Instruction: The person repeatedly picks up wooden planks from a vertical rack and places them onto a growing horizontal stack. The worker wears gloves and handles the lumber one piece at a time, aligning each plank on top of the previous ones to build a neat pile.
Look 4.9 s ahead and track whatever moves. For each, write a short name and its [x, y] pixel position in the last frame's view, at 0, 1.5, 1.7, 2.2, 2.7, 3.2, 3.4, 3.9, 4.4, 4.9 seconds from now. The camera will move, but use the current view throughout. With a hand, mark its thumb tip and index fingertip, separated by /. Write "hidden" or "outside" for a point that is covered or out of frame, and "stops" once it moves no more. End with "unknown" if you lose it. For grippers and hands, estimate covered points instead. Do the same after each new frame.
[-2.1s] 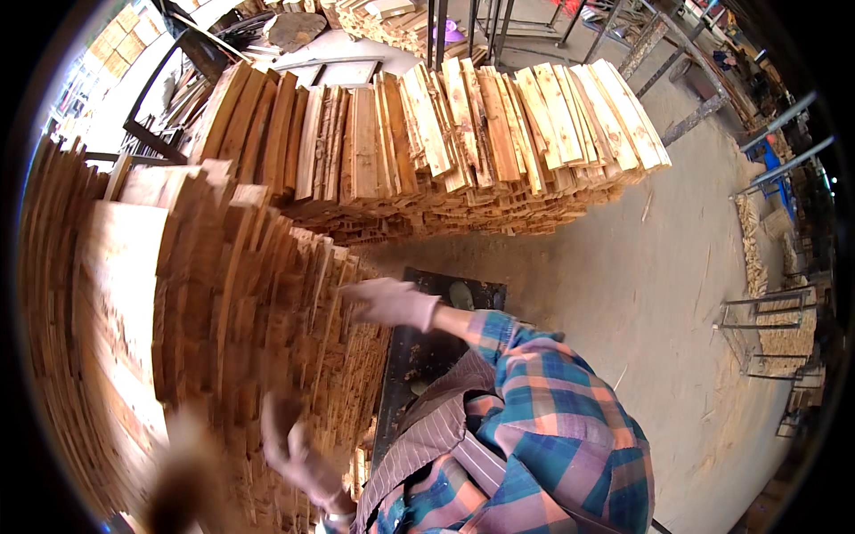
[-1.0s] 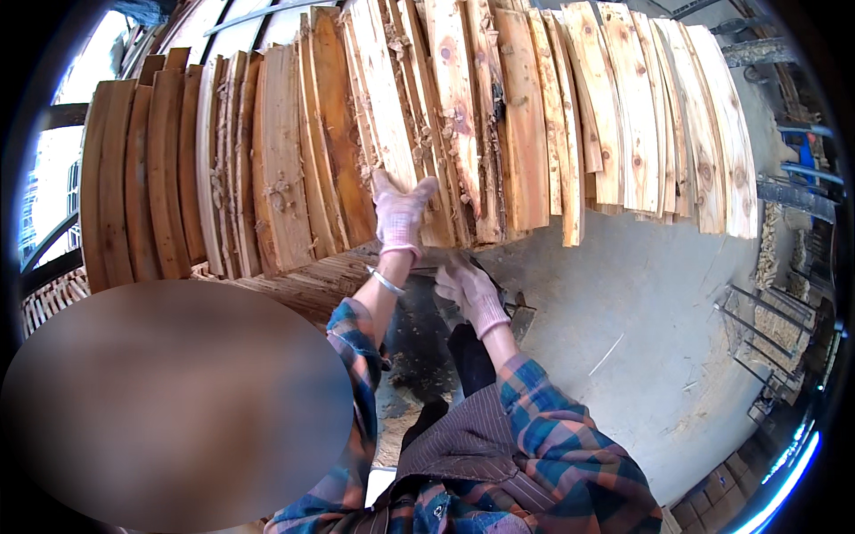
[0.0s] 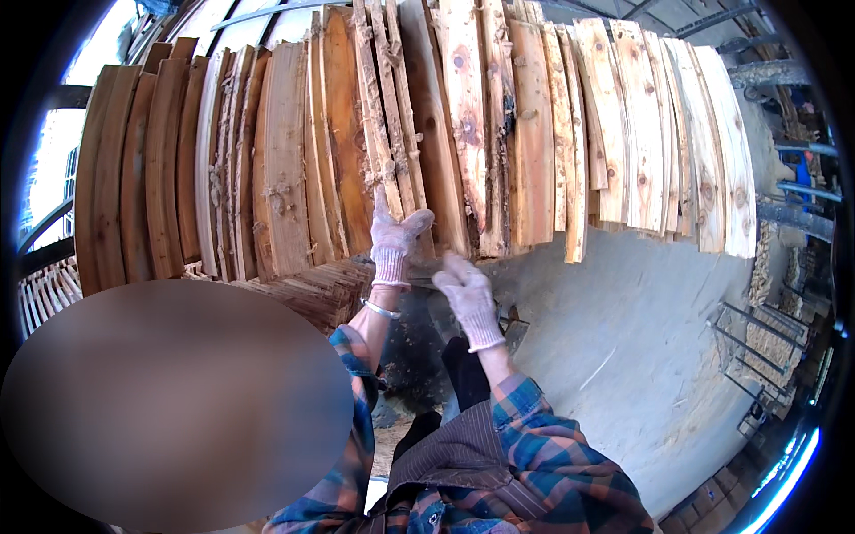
short rough-edged plank: [390, 104] hidden hidden hidden [80, 264] [72, 358] [42, 293] hidden [44, 354] hidden

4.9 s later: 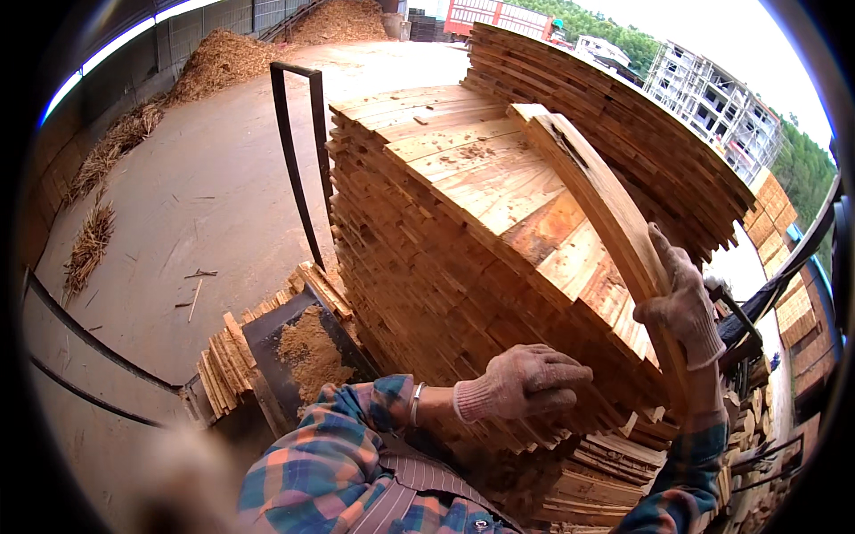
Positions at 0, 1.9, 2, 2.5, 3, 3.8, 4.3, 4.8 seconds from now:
short pale plank: [612, 220] [401, 146] stops
orange-brown plank: hidden [591, 517] [591, 517] [591, 517] [591, 517] [574, 494] [569, 528] [581, 529]
left hand: [561, 395]/[575, 369] [382, 134]/[400, 125] [421, 248]/[454, 249] [505, 524]/[516, 507] outside/[527, 524] [539, 481]/[529, 482] [496, 523]/[507, 518] outside
right hand: [626, 308]/[637, 222] [611, 504]/[635, 510] outside outside [486, 533]/[487, 533] outside [525, 530]/outside [538, 525]/[540, 526]

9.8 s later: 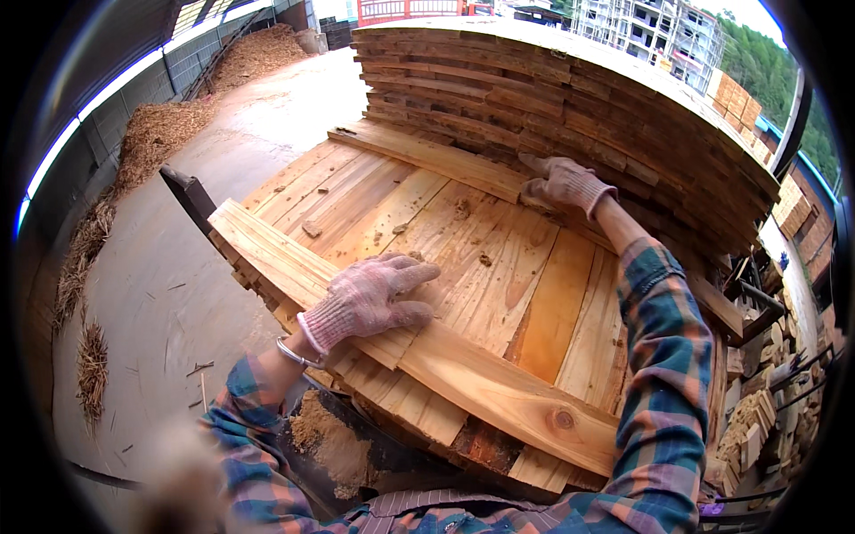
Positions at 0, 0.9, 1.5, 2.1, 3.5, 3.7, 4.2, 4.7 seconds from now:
short pale plank: [307, 280] [302, 288] [291, 286] hidden hidden hidden hidden hidden
short rough-edged plank: [427, 156] [390, 151] [406, 142] stops
orange-brown plank: [621, 240] [598, 231] [627, 251] [682, 271] hidden hidden hidden hidden
left hand: [430, 316]/[432, 267] [423, 318]/[425, 273] [416, 322]/[420, 277] [415, 301]/[431, 263] [569, 486]/[568, 479] [574, 473]/[578, 454] [571, 464]/[584, 449] [605, 448]/[597, 437]
right hand: [528, 190]/[528, 158] [445, 188]/[450, 163] [572, 245]/[566, 209] [589, 247]/[585, 191] outside outside/[560, 529] [589, 500]/[601, 504] [586, 502]/[575, 494]

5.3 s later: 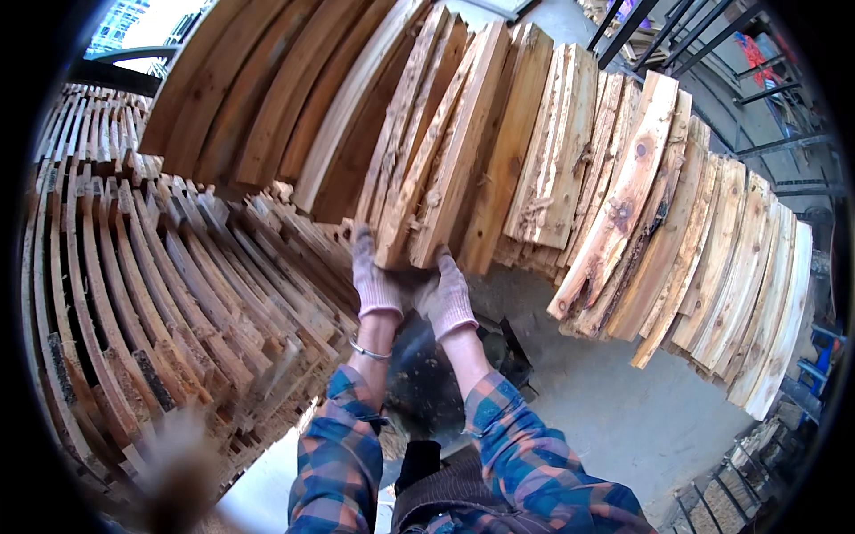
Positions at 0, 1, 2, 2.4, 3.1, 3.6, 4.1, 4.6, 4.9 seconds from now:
bundle of rough planks: [427, 140] [412, 335] hidden [103, 480] [116, 477] stops
left hand: [364, 241]/[362, 225] [428, 378]/[432, 342] unknown
right hand: [438, 249]/[423, 250] [485, 390]/[467, 375] unknown

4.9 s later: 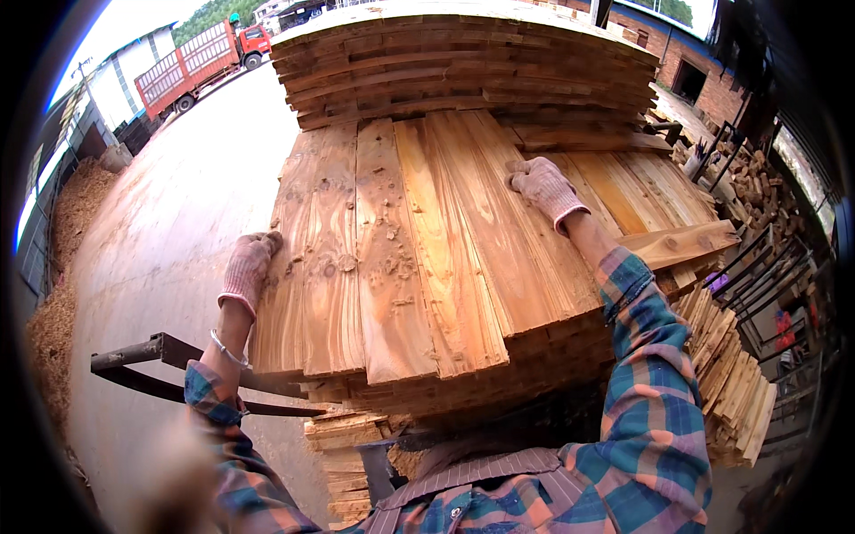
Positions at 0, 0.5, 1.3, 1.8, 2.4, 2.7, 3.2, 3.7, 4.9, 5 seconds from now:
bundle of rough planks: [407, 240] [430, 222] hidden hidden hidden hidden hidden hidden hidden hidden
plank with dark bark edge: [713, 353] [713, 353] [713, 353] [713, 353] [713, 353] [714, 348] [712, 351] [707, 333] stops
left hand: [276, 234]/[279, 240] [412, 390]/[396, 302] [578, 391]/[567, 378] [661, 395]/[653, 382] [694, 387]/[687, 360] [688, 381]/[684, 355] [685, 381]/[686, 357] [677, 350]/[673, 341] [701, 384]/[694, 379] [706, 377]/[698, 377]
right hand: [506, 180]/[512, 166] [446, 382]/[433, 316] [602, 427]/[602, 409] [656, 449]/[652, 451] [685, 438]/[668, 441] [691, 422]/[686, 420] [701, 410]/[692, 413] [708, 409]/[702, 415] [704, 410]/[694, 410] [706, 407]/[697, 408]

